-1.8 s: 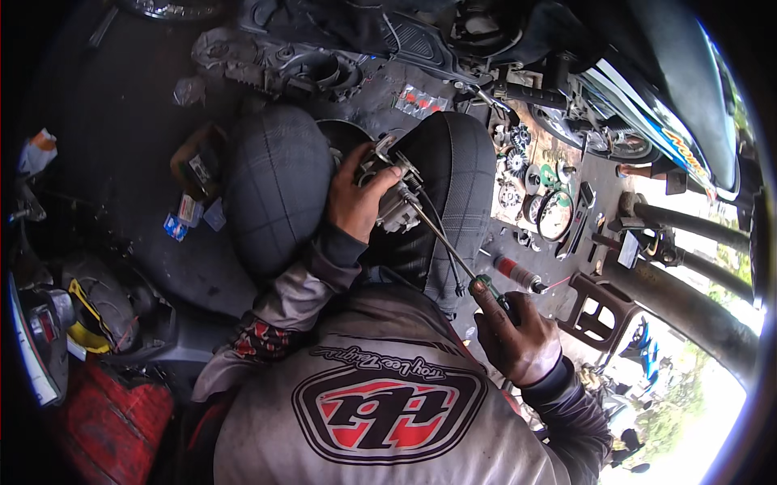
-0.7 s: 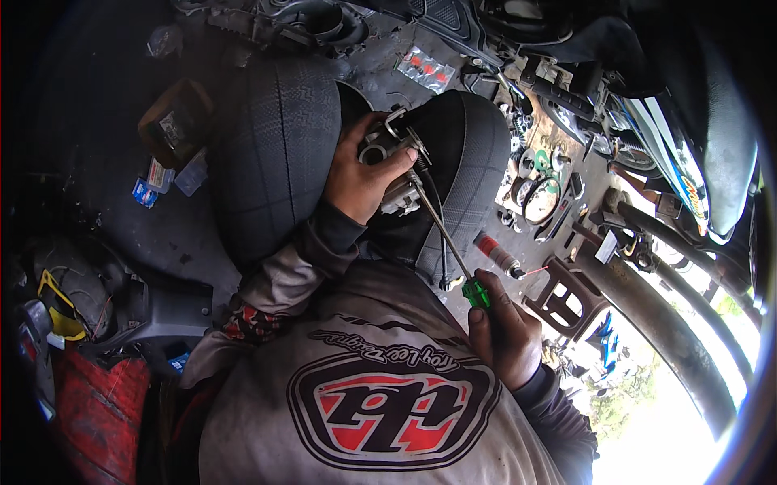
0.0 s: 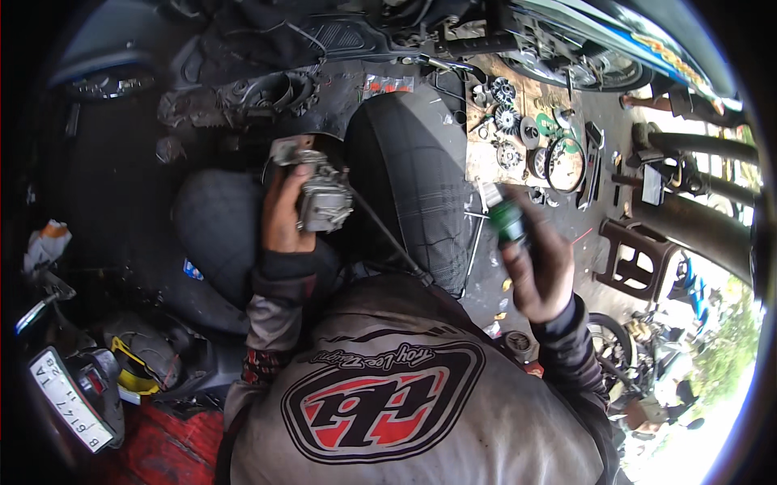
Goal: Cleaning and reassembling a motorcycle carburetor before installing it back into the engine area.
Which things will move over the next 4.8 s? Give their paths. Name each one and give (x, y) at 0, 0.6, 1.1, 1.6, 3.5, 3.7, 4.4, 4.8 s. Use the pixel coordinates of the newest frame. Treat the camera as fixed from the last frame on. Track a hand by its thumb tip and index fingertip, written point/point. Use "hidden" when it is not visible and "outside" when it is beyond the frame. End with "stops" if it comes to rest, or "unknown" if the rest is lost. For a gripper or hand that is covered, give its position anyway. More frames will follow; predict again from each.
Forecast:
silver metal carburetor: (318, 192) (130, 223) (123, 190) (136, 175) (158, 85) (149, 109) (145, 108) (159, 99)
dark grey cloth rag: (257, 39) (257, 39) (257, 39) (224, 44) (214, 46) (218, 60) (233, 90) (277, 106)
left hand: (296, 170)/(305, 148) (83, 243)/(110, 174) (97, 203)/(111, 155) (105, 186)/(130, 150) (154, 90)/(156, 89) (145, 105)/(127, 119) (137, 113)/(105, 108) (108, 133)/(126, 80)
right hand: (507, 239)/(512, 189) (442, 187)/(443, 172) (305, 85)/(295, 38) (250, 34)/(269, 18) (204, 119)/(200, 68) (205, 120)/(212, 66) (229, 83)/(212, 68) (232, 126)/(228, 91)

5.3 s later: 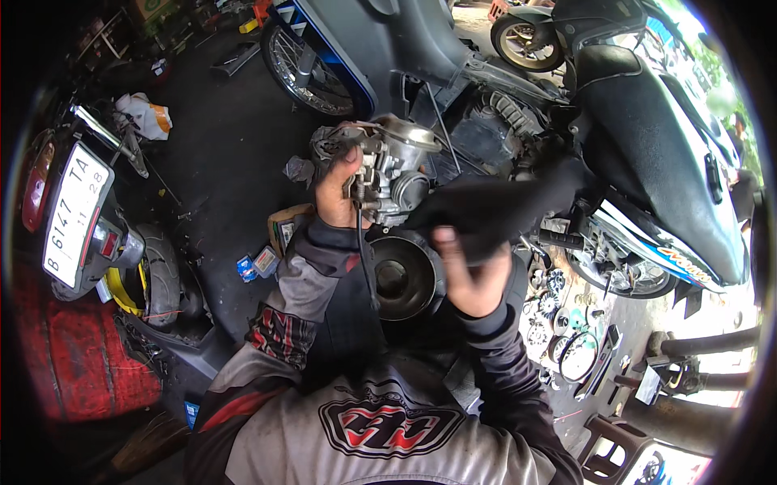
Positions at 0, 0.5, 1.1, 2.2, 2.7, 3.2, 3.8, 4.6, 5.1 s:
silver metal carburetor: (391, 170) (394, 163) (405, 180) (389, 141) (356, 182) (356, 217) (328, 148) (340, 159) (344, 177)
dark grey cloth rag: (495, 211) (398, 233) (477, 220) (472, 195) (506, 218) (417, 280) (417, 127) hidden hidden
left hand: (349, 149)/(382, 131) (360, 172)/(388, 130) (380, 162)/(396, 138) (374, 160)/(399, 146) (297, 179)/(353, 141) (332, 249)/(363, 180) (287, 149)/(326, 112) (333, 178)/(340, 128) (362, 211)/(340, 140)
right hand: (452, 238)/(454, 209) (443, 256)/(425, 234) (431, 248)/(439, 237) (430, 224)/(432, 203) (444, 244)/(446, 224) (424, 235)/(404, 242) (417, 145)/(424, 135) (484, 221)/(480, 208) (443, 209)/(438, 199)

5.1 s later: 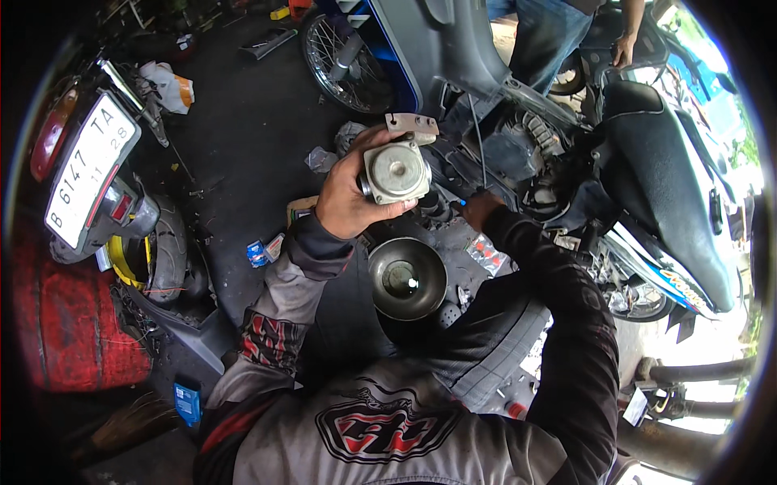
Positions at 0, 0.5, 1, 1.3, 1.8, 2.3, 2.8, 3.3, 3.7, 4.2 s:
silver metal carburetor: (396, 167) (376, 162) (410, 178) (423, 184) (431, 178) (436, 189) (426, 152) (388, 146) (375, 144) (368, 144)
thin black throttle cable: (480, 148) (482, 122) (499, 124) (482, 130) (471, 132) (478, 116) (488, 107) (458, 123) (439, 141) (463, 121)
left hand: (409, 203)/(397, 132) (388, 200)/(372, 127) (409, 216)/(411, 139) (421, 210)/(429, 145) (431, 207)/(424, 133) (437, 221)/(433, 145) (404, 147)/(409, 129) (348, 115)/(378, 112) (328, 113)/(367, 105) (316, 109)/(378, 96)
right hand: (463, 215)/(458, 206) (487, 135)/(480, 110) (508, 130)/(502, 133) (479, 143)/(480, 142) (465, 149)/(466, 145) (481, 126)/(474, 138) (483, 116)/(473, 126) (460, 134)/(458, 132) (436, 152)/(436, 150) (464, 136)/(459, 142)

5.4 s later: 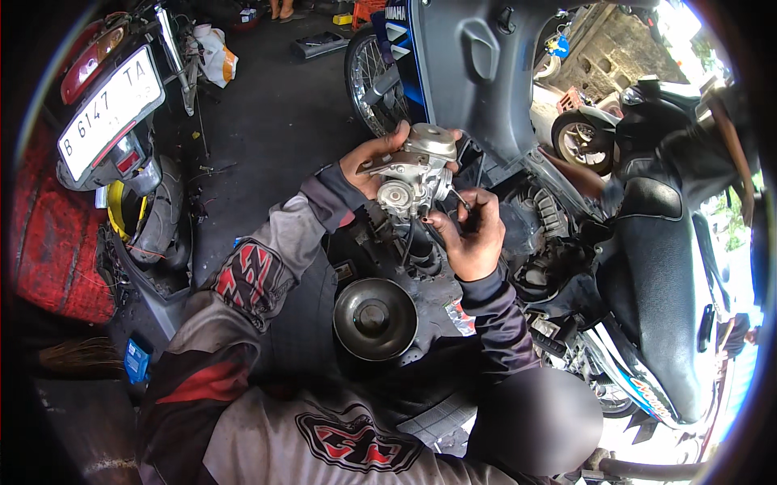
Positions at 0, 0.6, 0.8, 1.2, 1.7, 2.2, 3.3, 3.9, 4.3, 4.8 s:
silver metal carburetor: (415, 172) (403, 165) (396, 165) (398, 169) (409, 174) (382, 185) (370, 166) (368, 167) (380, 167) (373, 171)
thin black throttle cable: (465, 202) (460, 194) (451, 194) (451, 197) (463, 193) (462, 191) (429, 199) (421, 205) (432, 205) (422, 212)
left hand: (397, 119)/(453, 139) (384, 112)/(434, 130) (377, 113)/(429, 131) (381, 114)/(437, 144) (379, 135)/(414, 134) (376, 200)/(402, 146) (336, 161)/(377, 125) (340, 168)/(376, 127) (353, 165)/(385, 124) (343, 165)/(373, 135)
right hand: (430, 215)/(460, 199) (427, 205)/(464, 189) (418, 208)/(454, 189) (417, 213)/(453, 191) (438, 196)/(460, 188) (457, 201)/(465, 191) (430, 208)/(436, 202) (426, 216)/(433, 208) (431, 217)/(438, 209) (422, 223)/(432, 215)

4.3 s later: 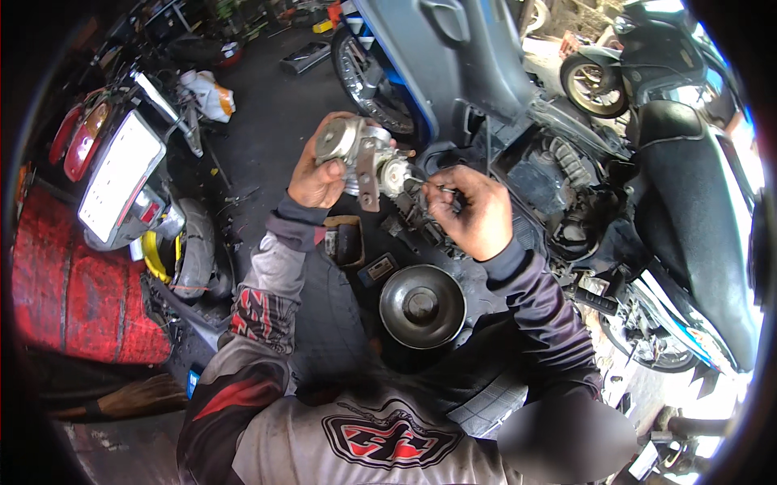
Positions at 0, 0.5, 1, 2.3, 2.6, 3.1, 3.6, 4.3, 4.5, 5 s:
silver metal carburetor: (365, 160) (364, 165) (364, 165) (371, 166) (379, 173) (379, 172) (380, 171) (375, 157) stops
left hand: (335, 167)/(361, 118) (329, 169)/(357, 131) (338, 168)/(358, 129) (326, 146)/(366, 128) (331, 139)/(373, 128) (332, 138)/(372, 127) (334, 139)/(375, 128) (349, 138)/(368, 123) (365, 147)/(365, 123) (363, 148)/(363, 123)
right hand: (432, 196)/(437, 185) (425, 204)/(433, 193) (424, 212)/(422, 182) (438, 195)/(416, 174) (439, 197)/(415, 174) (431, 201)/(429, 165) (429, 202)/(420, 171) (421, 200)/(431, 172) (423, 201)/(433, 174) (429, 204)/(434, 175)

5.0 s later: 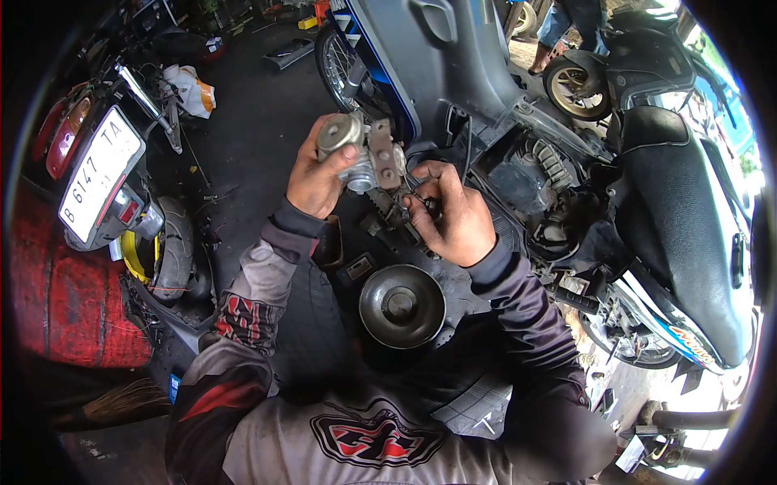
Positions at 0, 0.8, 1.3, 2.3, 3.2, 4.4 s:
silver metal carburetor: (362, 152) (367, 185) (366, 158) (366, 204) (380, 231) (389, 237)
thin black throttle cable: (413, 192) (414, 195) (410, 187) (421, 207) (435, 220) (439, 224)
left hand: (353, 146)/(353, 120) (327, 150)/(376, 144) (323, 123)/(363, 118) (359, 151)/(389, 170) (400, 186)/(414, 218) (410, 203)/(420, 224)
right hand: (417, 203)/(423, 174) (426, 196)/(423, 188) (411, 199)/(414, 181) (434, 212)/(435, 185) (459, 213)/(450, 204) (455, 221)/(444, 213)

